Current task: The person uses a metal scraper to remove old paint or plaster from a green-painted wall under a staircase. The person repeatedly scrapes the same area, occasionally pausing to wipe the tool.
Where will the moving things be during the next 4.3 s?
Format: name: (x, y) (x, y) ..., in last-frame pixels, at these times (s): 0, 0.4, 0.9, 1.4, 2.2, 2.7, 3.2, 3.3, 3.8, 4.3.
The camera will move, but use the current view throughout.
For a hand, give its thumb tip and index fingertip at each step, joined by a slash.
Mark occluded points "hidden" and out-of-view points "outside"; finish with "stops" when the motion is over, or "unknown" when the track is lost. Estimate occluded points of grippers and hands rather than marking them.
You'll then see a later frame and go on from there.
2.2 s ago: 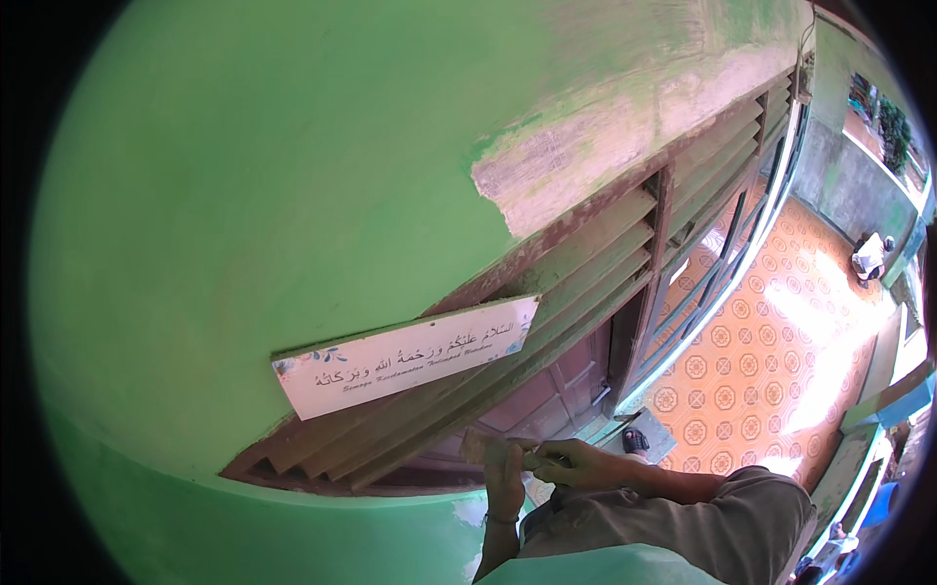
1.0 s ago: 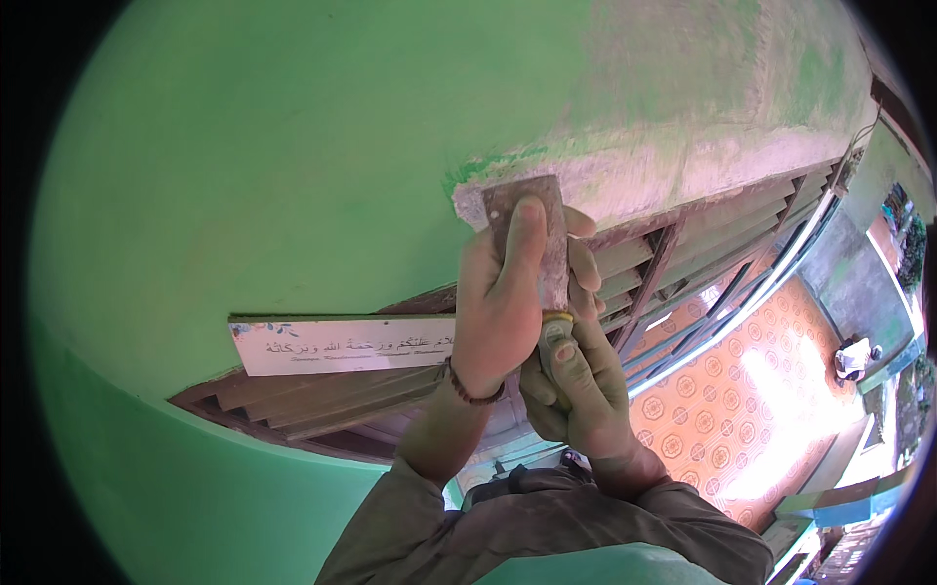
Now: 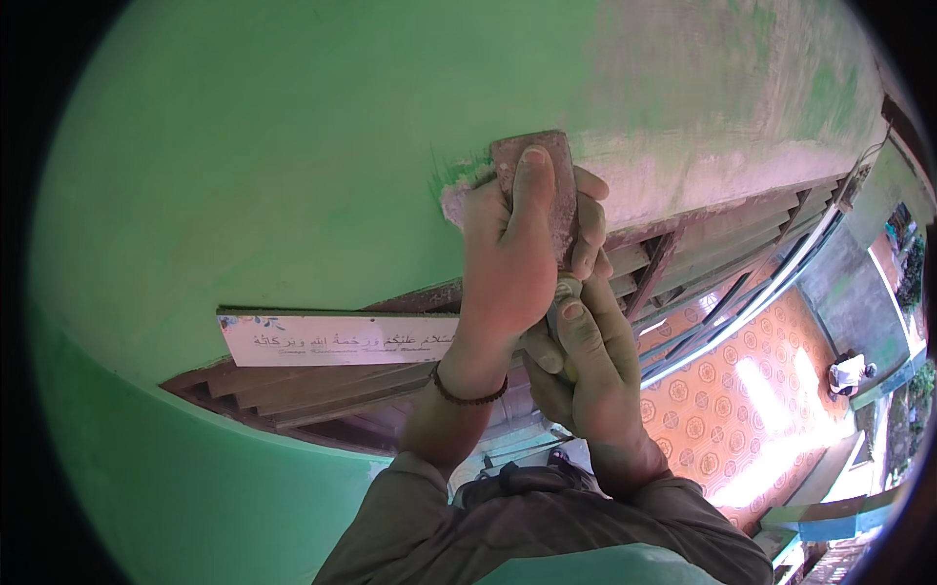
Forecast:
metal paint scraper: (564, 252) (550, 277) (550, 277) (558, 272) (564, 254) (572, 260) (576, 259) (577, 265) (580, 263) (587, 263)
left hand: (528, 153)/(590, 203) (522, 169)/(581, 210) (517, 168)/(576, 206) (528, 171)/(584, 210) (538, 158)/(591, 199) (541, 164)/(594, 207) (546, 162)/(599, 207) (546, 161)/(599, 207) (549, 158)/(602, 203) (557, 158)/(608, 202)
right hand: (581, 301)/(553, 259) (566, 310)/(537, 282) (564, 309)/(533, 300) (569, 309)/(539, 293) (568, 300)/(540, 292) (583, 298)/(555, 295) (577, 303)/(548, 298) unknown

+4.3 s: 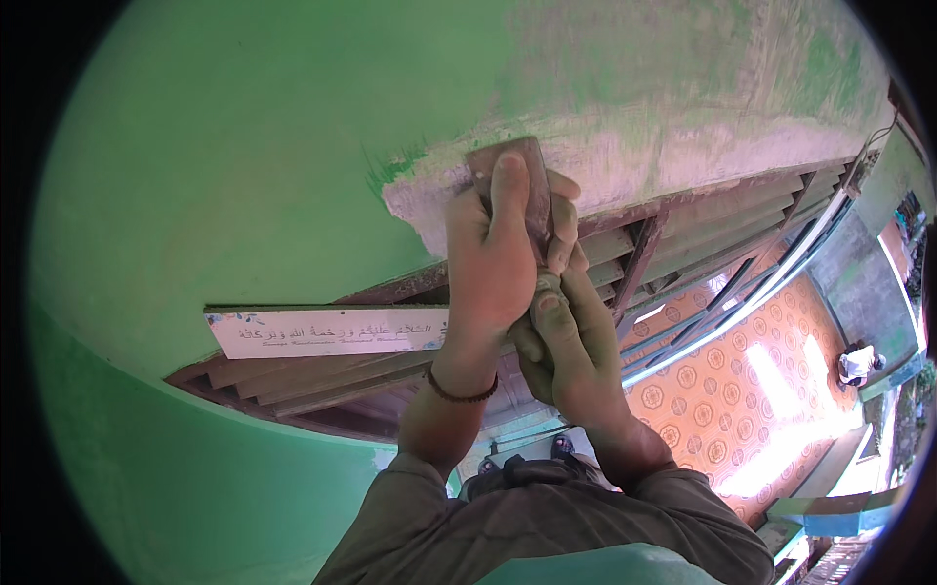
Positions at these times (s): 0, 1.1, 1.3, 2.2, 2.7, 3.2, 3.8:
metal paint scraper: (540, 253) (570, 234) (570, 244) (500, 259) (497, 265) (496, 266) (491, 260)
left hand: (502, 146)/(565, 188) (531, 139)/(590, 181) (536, 139)/(591, 177) (456, 154)/(523, 192) (455, 158)/(523, 192) (446, 158)/(519, 201) (442, 164)/(515, 202)
right hand: (552, 282)/(523, 273) (582, 269)/(554, 266) (579, 272)/(551, 267) (509, 294)/(482, 280) (514, 293)/(486, 282) (506, 302)/(482, 281) (502, 308)/(479, 299)

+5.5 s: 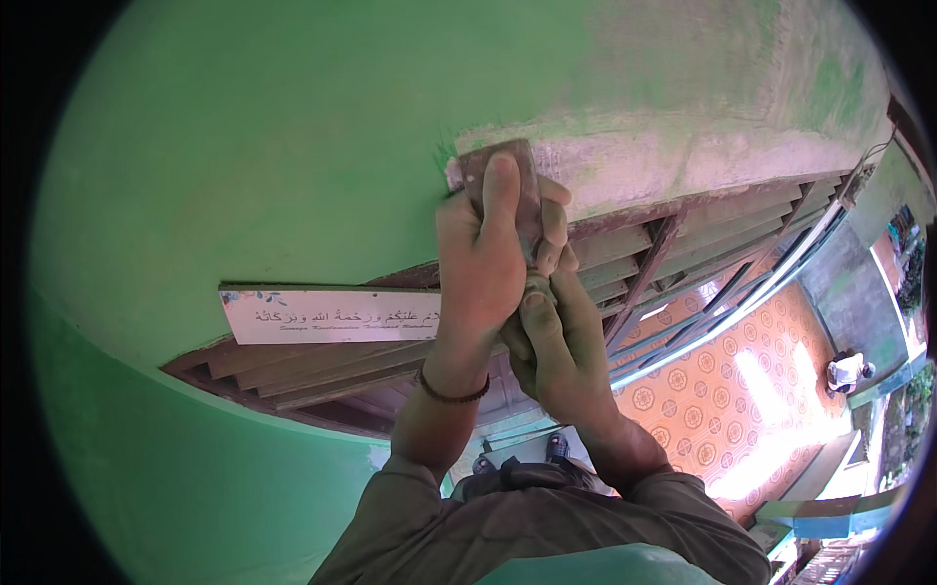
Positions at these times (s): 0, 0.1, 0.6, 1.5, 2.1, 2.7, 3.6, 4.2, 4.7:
metal paint scraper: (531, 252) (529, 244) (526, 250) (522, 232) (524, 251) (524, 249) (559, 414) (563, 410) (616, 378)
left hand: (495, 141)/(556, 185) (495, 149)/(554, 192) (489, 153)/(550, 193) (481, 135)/(545, 182) (487, 141)/(548, 185) (491, 147)/(551, 196) (532, 365)/(557, 375) (548, 406)/(547, 406) (544, 394)/(541, 392)
right hand: (534, 290)/(512, 282) (533, 295)/(510, 284) (526, 295)/(502, 287) (529, 279)/(503, 283) (527, 283)/(504, 282) (526, 292)/(499, 287) (545, 411)/(561, 391) (562, 413)/(554, 393) (584, 361)/(579, 350)

